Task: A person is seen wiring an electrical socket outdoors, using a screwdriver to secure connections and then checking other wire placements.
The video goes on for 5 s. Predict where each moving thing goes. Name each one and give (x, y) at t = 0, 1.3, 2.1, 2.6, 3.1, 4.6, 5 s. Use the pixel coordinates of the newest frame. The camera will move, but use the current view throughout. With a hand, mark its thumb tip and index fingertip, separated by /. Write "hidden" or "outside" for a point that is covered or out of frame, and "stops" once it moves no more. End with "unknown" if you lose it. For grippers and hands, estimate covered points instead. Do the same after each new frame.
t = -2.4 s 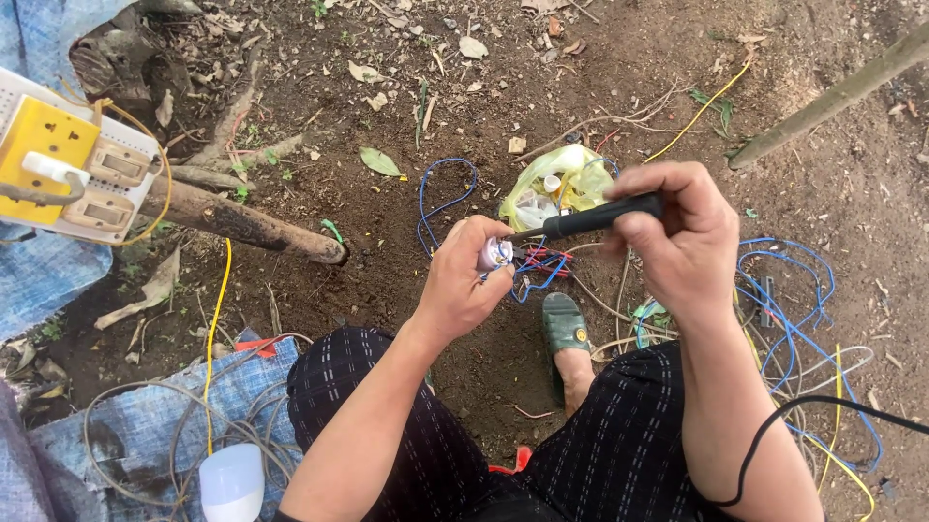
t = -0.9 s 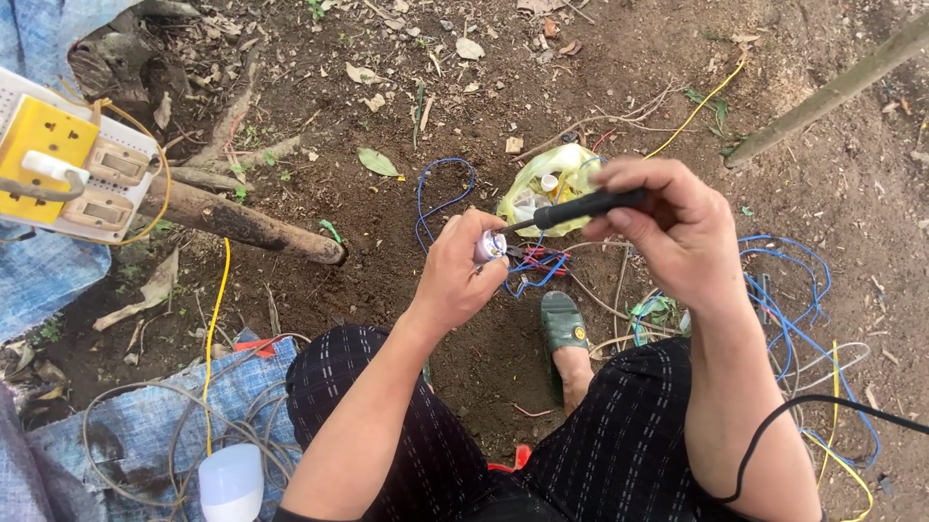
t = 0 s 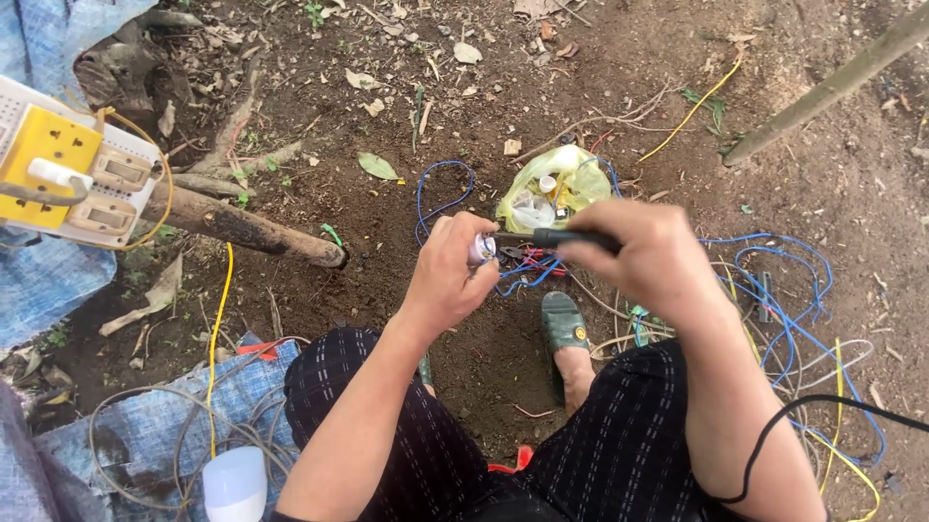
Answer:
black-handled screwdriver: (559, 238) (546, 250) (544, 255) (544, 257) (542, 262) stops
right hand: (566, 243)/(570, 224) (541, 263)/(539, 231) (547, 265)/(543, 240) (543, 266)/(539, 246) (547, 268)/(541, 251) stops

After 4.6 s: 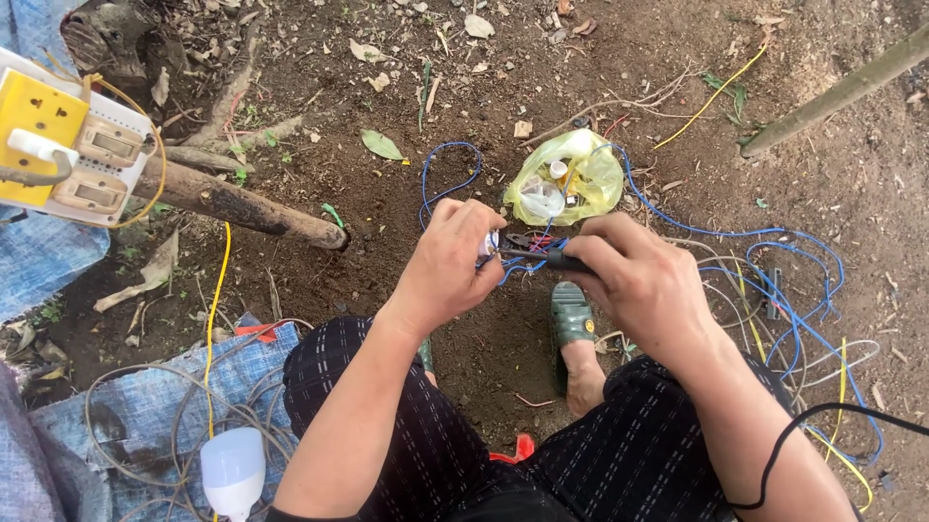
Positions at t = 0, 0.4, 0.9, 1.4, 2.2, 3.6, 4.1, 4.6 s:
left hand: (492, 251)/(503, 228) (489, 250)/(501, 226) (494, 252)/(506, 227) (493, 252)/(505, 227) (493, 252)/(501, 227) (500, 281)/(508, 236) stops

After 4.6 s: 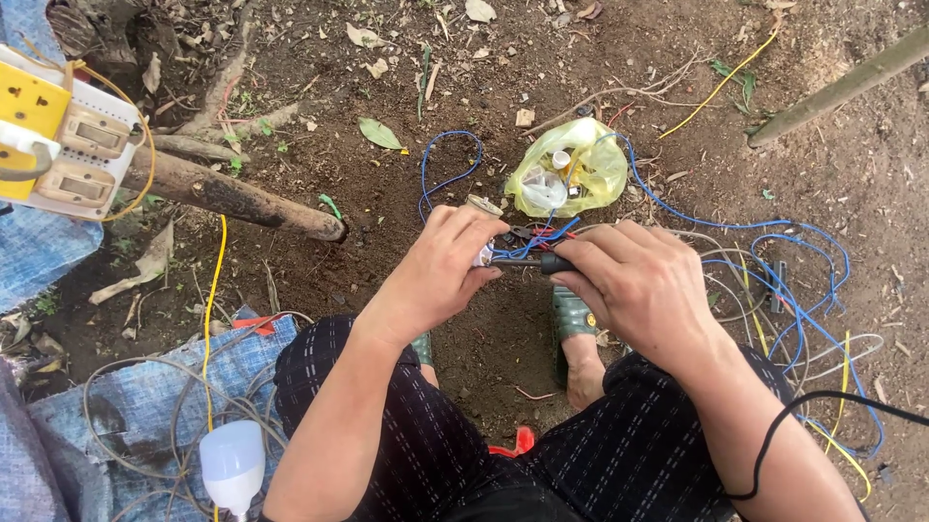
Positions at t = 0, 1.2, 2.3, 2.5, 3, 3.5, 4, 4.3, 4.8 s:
black-handled screwdriver: (550, 262) (549, 266) (550, 264) (549, 264) (548, 266) (548, 271) (543, 263) (567, 202) (428, 221)
white lamp socket: (483, 255) (483, 254) (483, 254) (483, 258) (484, 258) (485, 258) (484, 253) (470, 210) (452, 223)
blue electrical wire: (523, 249) (521, 248) (523, 249) (522, 250) (521, 252) (522, 255) (514, 258) (508, 234) (484, 279)
left hand: (507, 275)/(508, 222) (496, 271)/(506, 225) (496, 274)/(508, 223) (486, 275)/(507, 225) (487, 267)/(503, 231) (482, 273)/(501, 236) (479, 259)/(500, 231) (484, 230)/(485, 190) (480, 227)/(470, 196)
right hand: (553, 273)/(559, 253) (552, 281)/(554, 255) (551, 281)/(550, 253) (552, 274)/(554, 255) (553, 279)/(555, 256) (546, 281)/(555, 262) (542, 279)/(547, 260) (562, 249)/(544, 201) (447, 252)/(421, 206)

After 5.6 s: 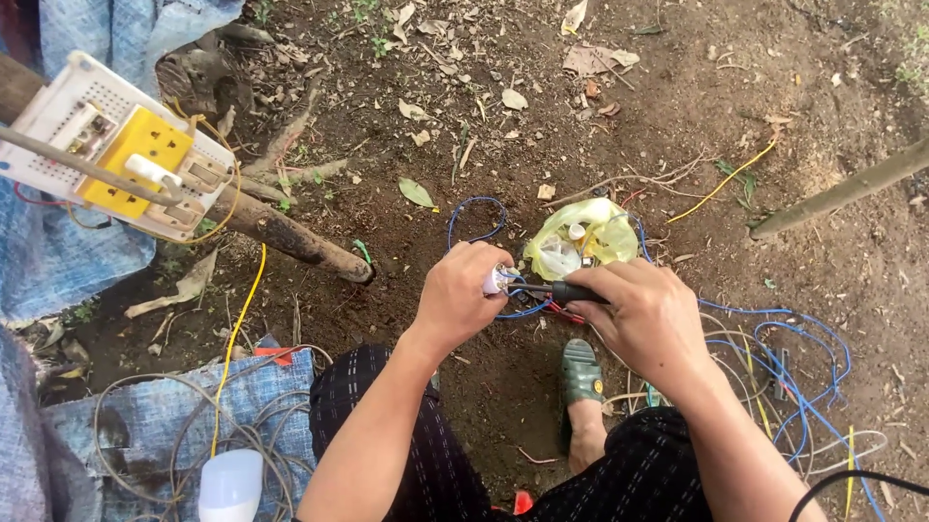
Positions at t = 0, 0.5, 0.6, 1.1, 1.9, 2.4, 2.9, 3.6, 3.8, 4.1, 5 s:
black-handled screwdriver: (566, 291) (550, 299) (550, 302) (548, 309) (590, 281) (532, 275) (560, 275) (553, 277) (565, 279) (596, 272) (623, 265)
white lamp socket: (495, 281) (493, 292) (492, 295) (491, 298) (491, 284) (484, 273) (513, 281) (509, 274) (518, 281) (532, 274) (530, 282)
blue electrical wire: (525, 309) (520, 309) (519, 309) (517, 312) (530, 328) (515, 323) (536, 335) (538, 335) (542, 330) (543, 315) (586, 237)
left hand: (498, 284)/(509, 267) (487, 294)/(504, 279) (486, 295)/(503, 281) (494, 288)/(506, 286) (513, 290)/(509, 270) (499, 285)/(498, 257) (521, 298)/(530, 261) (529, 281)/(522, 252) (534, 289)/(534, 261) (543, 297)/(543, 254) (554, 307)/(550, 261)
right hand: (574, 301)/(571, 282) (558, 307)/(556, 297) (558, 310)/(555, 298) (554, 316)/(551, 300) (563, 292)/(570, 264) (516, 285)/(516, 282) (537, 283)/(546, 293) (536, 289)/(531, 272) (543, 285)/(540, 287) (563, 273)/(556, 262) (569, 270)/(566, 260)

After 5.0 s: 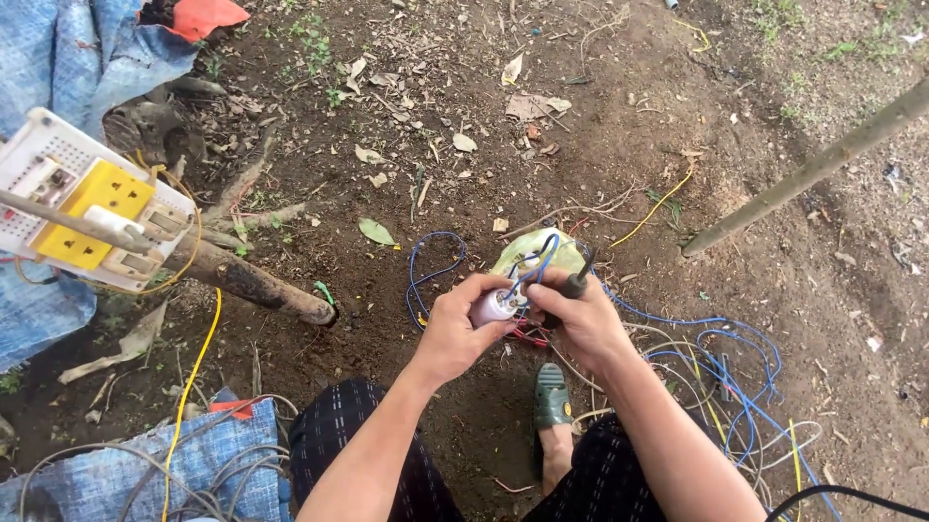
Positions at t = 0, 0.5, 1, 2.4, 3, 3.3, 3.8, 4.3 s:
black-handled screwdriver: (575, 284) (555, 301) (550, 300) (569, 284) (540, 285) (539, 286) (528, 294) (521, 305)
white lamp socket: (493, 306) (499, 311) (508, 322) (512, 325) (462, 289) stops
blue electrical wire: (540, 261) (544, 268) (539, 274) (543, 272) (483, 254) stops
left hand: (517, 328)/(510, 285) (516, 329)/(514, 292) (524, 342)/(526, 300) (533, 346)/(534, 310) (444, 265)/(481, 277) (439, 263)/(481, 276) (437, 260)/(480, 270) (439, 261)/(478, 267)
right hand: (528, 293)/(524, 284) (523, 302)/(515, 281) (525, 308)/(521, 300) (523, 291)/(523, 275) (524, 298)/(526, 270) (524, 296)/(520, 274) (521, 299)/(514, 277) (519, 311)/(511, 285)

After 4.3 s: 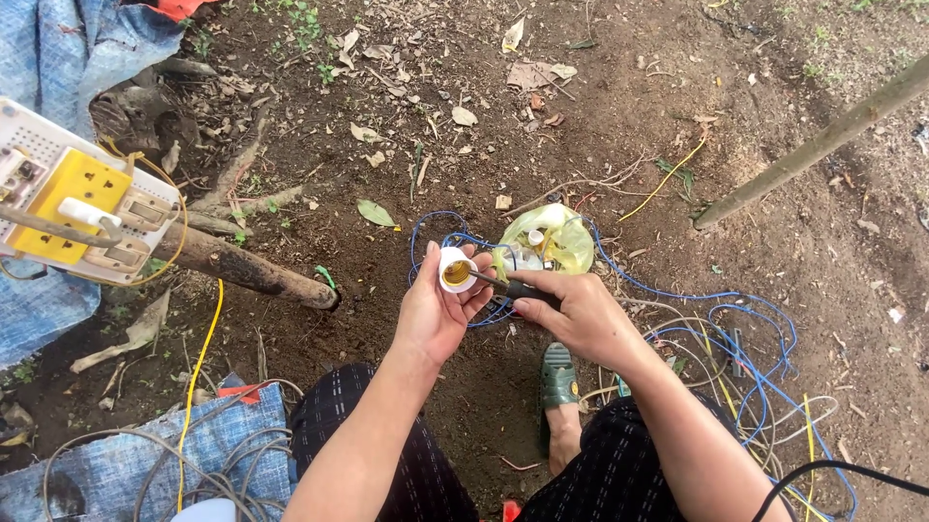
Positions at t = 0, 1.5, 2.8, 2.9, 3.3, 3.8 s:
black-handled screwdriver: (517, 289) (490, 294) (539, 246) (537, 247) (529, 240) (570, 246)
white lamp socket: (456, 270) (460, 275) (485, 297) (482, 300) (456, 310) (525, 290)
blue electrical wire: (473, 241) (470, 239) (506, 243) (512, 236) (490, 232) (568, 219)
left hand: (431, 244)/(473, 249) (442, 253)/(467, 256) (498, 312)/(501, 288) (495, 315)/(498, 289) (454, 274)/(472, 285) (359, 417)/(354, 379)
right hand: (514, 296)/(507, 268) (498, 305)/(488, 283) (514, 259)/(515, 265) (513, 258)/(514, 261) (505, 255)/(498, 243) (543, 250)/(544, 244)

